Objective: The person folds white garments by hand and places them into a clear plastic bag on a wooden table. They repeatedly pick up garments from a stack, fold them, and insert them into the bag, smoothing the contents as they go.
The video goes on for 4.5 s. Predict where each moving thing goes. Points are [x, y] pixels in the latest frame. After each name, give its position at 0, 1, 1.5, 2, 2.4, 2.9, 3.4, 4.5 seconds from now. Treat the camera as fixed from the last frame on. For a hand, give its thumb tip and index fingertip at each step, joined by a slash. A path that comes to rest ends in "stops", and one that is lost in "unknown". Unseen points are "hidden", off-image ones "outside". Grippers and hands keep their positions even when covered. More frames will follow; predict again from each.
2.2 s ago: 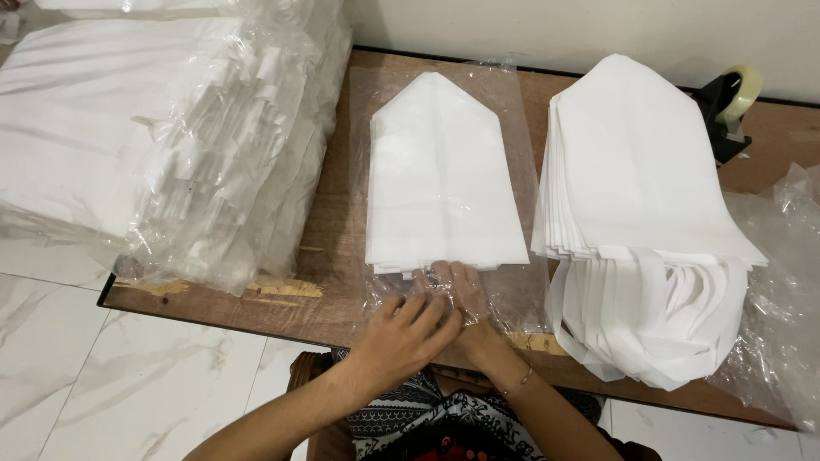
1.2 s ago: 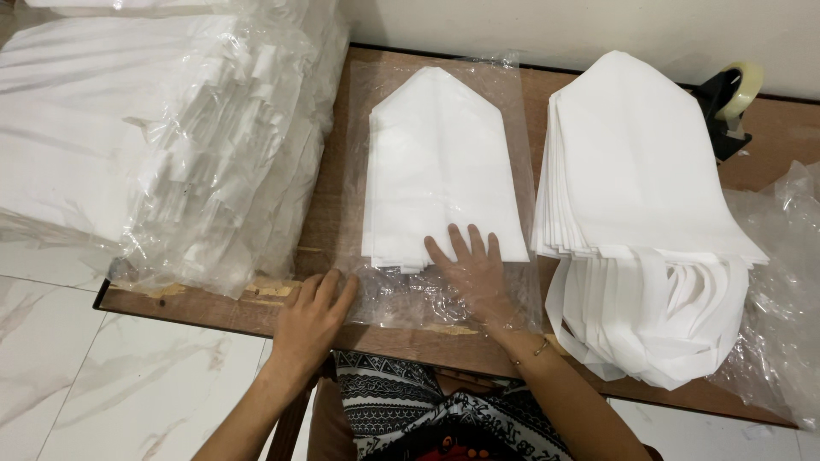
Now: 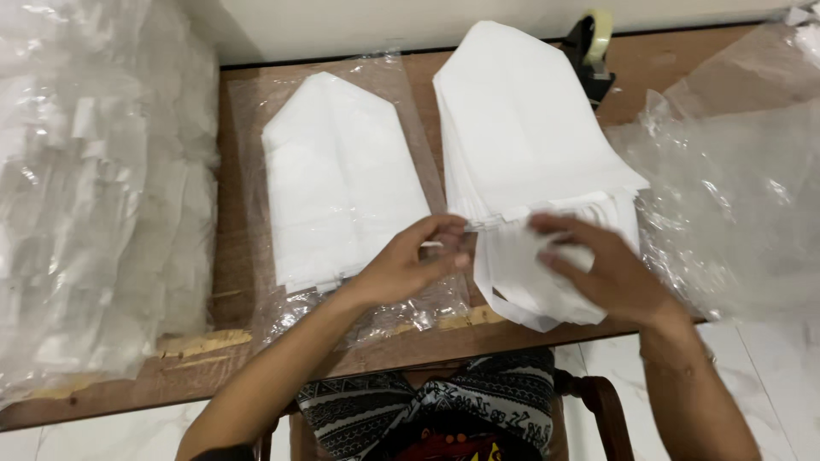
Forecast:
white fabric tote bag: [528, 128] [523, 127] [529, 127] [525, 127] [525, 123] [529, 117] [535, 121] [560, 201]
left hand: [471, 263]/[465, 224] [496, 195]/[480, 178] [493, 207]/[469, 179] [487, 189]/[470, 174] [526, 191]/[481, 154] [560, 184]/[511, 131] [541, 194]/[562, 145] [479, 315]/[530, 293]
right hand: [542, 262]/[529, 228] [616, 186]/[629, 171] [639, 172]/[641, 150] [627, 168]/[627, 147] [612, 196]/[637, 159] [602, 191]/[601, 161] [630, 169]/[629, 153] [579, 248]/[580, 243]

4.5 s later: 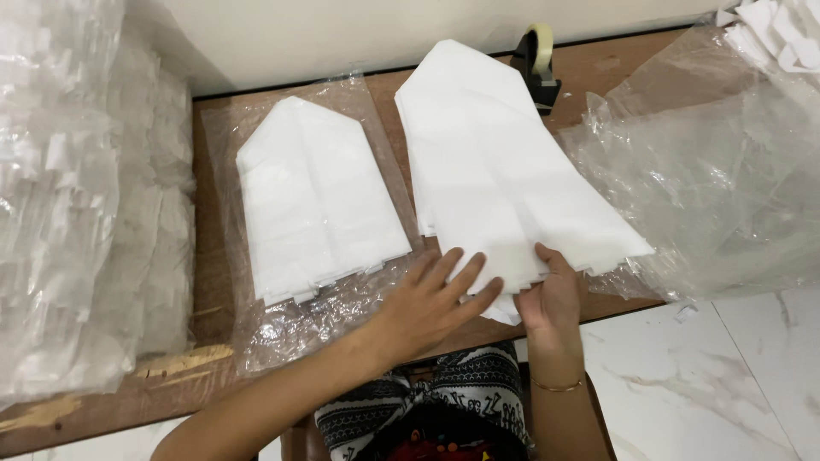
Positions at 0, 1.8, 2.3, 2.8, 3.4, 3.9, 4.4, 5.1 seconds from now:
clear plastic bag: [320, 218] [314, 210] [312, 203] [319, 210] [324, 205] stops
white fabric tote bag: [519, 199] hidden [382, 300] [331, 195] [320, 187] stops
left hand: [447, 311]/[490, 284] [330, 281]/[384, 259] [352, 291]/[399, 261] [362, 302]/[383, 275] [349, 353]/[367, 327] [337, 290]/[312, 240] [346, 308]/[316, 245] [338, 287]/[309, 238]

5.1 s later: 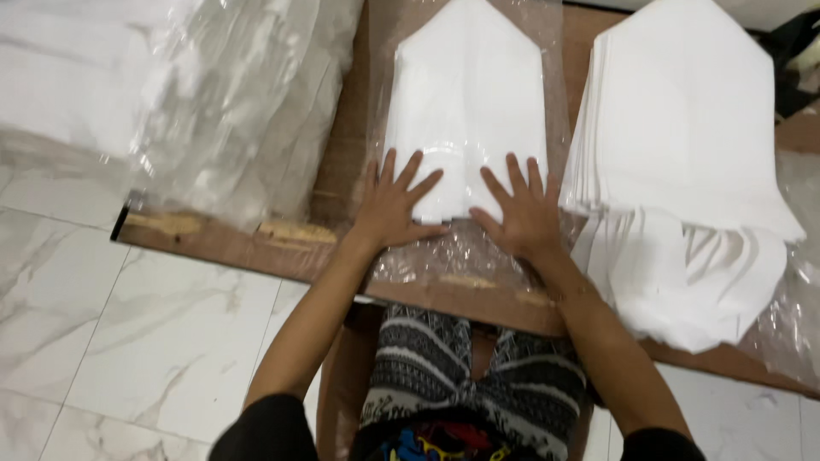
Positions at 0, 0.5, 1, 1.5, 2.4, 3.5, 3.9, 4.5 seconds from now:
clear plastic bag: [466, 134] [466, 134] [466, 134] [466, 134] [466, 134] [466, 134] [466, 134] [475, 155]
left hand: [448, 235]/[442, 173] [454, 240]/[443, 179] [454, 237]/[442, 178] [453, 235]/[441, 177] [457, 236]/[446, 178] [458, 236]/[445, 177] [459, 266]/[457, 188] [467, 260]/[473, 242]
right hand: [470, 208]/[484, 169] [474, 220]/[491, 182] [477, 220]/[494, 183] [475, 216]/[494, 181] [483, 219]/[503, 182] [481, 217]/[500, 183] [497, 211]/[512, 185] [438, 309]/[439, 297]

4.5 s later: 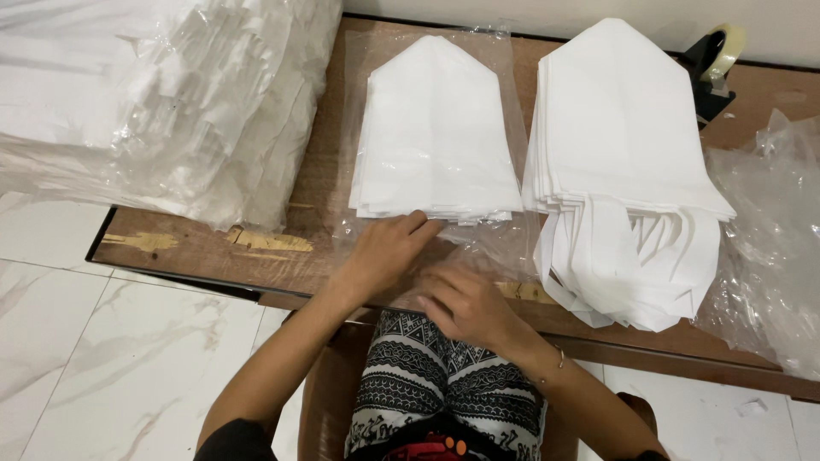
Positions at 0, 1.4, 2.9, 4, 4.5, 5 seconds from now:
white fabric tote bag: [621, 122] [621, 122] [638, 135] [682, 140] [641, 215] [616, 268]
left hand: [437, 247]/[441, 230] [473, 252]/[470, 246] [587, 189]/[570, 163] [661, 159]/[703, 166] [609, 324]/[650, 330] [421, 252]/[439, 256]
right hand: [416, 297]/[416, 285] [422, 219]/[406, 189] [741, 175]/[766, 160] [746, 284]/[806, 275] [645, 268]/[656, 269] [655, 392]/[660, 376]

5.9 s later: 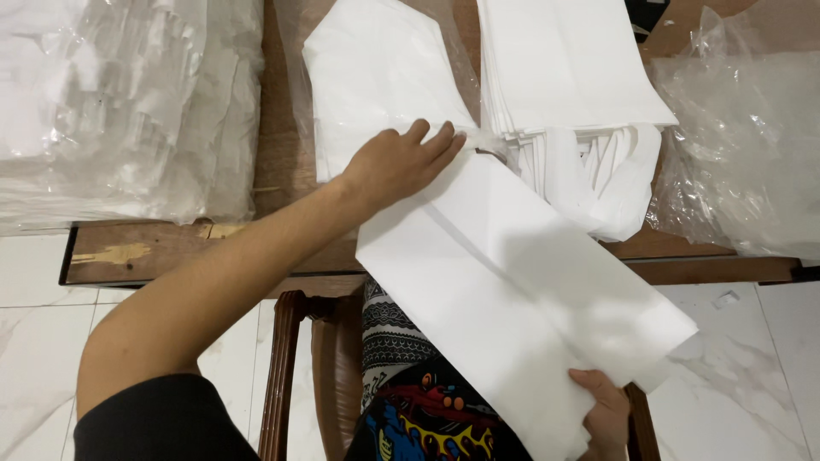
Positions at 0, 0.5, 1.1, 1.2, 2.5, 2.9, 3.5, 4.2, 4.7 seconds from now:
white fabric tote bag: [519, 295] [404, 131] [384, 89] stops
left hand: [404, 153]/[460, 133] [395, 209]/[457, 169] [414, 219]/[442, 194] [412, 222]/[441, 199] [352, 211]/[347, 188] [431, 240]/[439, 208] [303, 111]/[295, 98] [302, 0]/[309, 20] [296, 11]/[287, 24]
right hand: [573, 368]/[571, 360] [418, 201]/[429, 184] [416, 139]/[404, 158] [423, 142]/[406, 167] [461, 188]/[426, 154] [442, 180]/[433, 147] [483, 47]/[469, 44] outside/[434, 15] outside

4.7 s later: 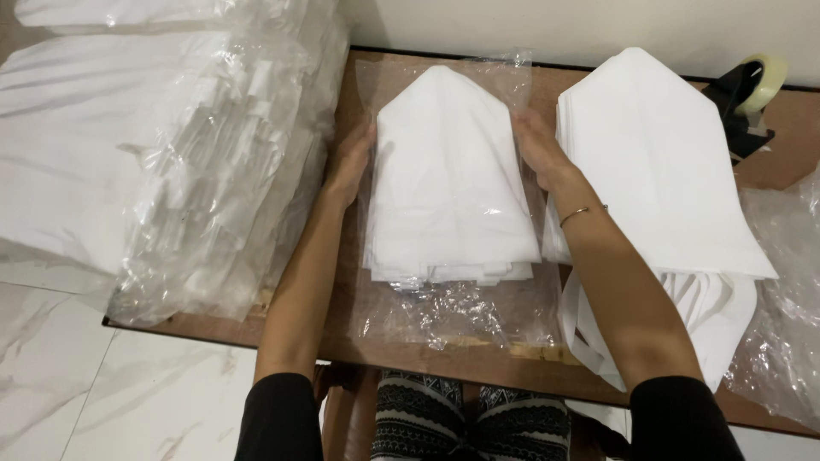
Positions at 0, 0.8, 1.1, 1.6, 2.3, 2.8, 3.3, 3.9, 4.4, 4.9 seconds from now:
white fabric tote bag: [653, 166] [653, 166] [653, 166] [653, 166] [653, 166] [653, 166] [656, 172] [702, 179] [743, 174] [687, 218]
left hand: [381, 109]/[367, 108] [468, 326]/[467, 315] [490, 380]/[501, 352] [456, 290]/[435, 242] [458, 289]/[432, 243] [576, 460]/[589, 402] [619, 230]/[585, 203] [649, 251]/[654, 179] [666, 169]/[703, 171] [655, 292]/[671, 280]
right hand: [517, 107]/[519, 103] [470, 292]/[468, 250] [463, 293]/[464, 248] [466, 332]/[469, 255] [455, 273]/[463, 236] [659, 336]/[641, 308] [728, 245]/[764, 236] outside outside [711, 251]/[702, 240]

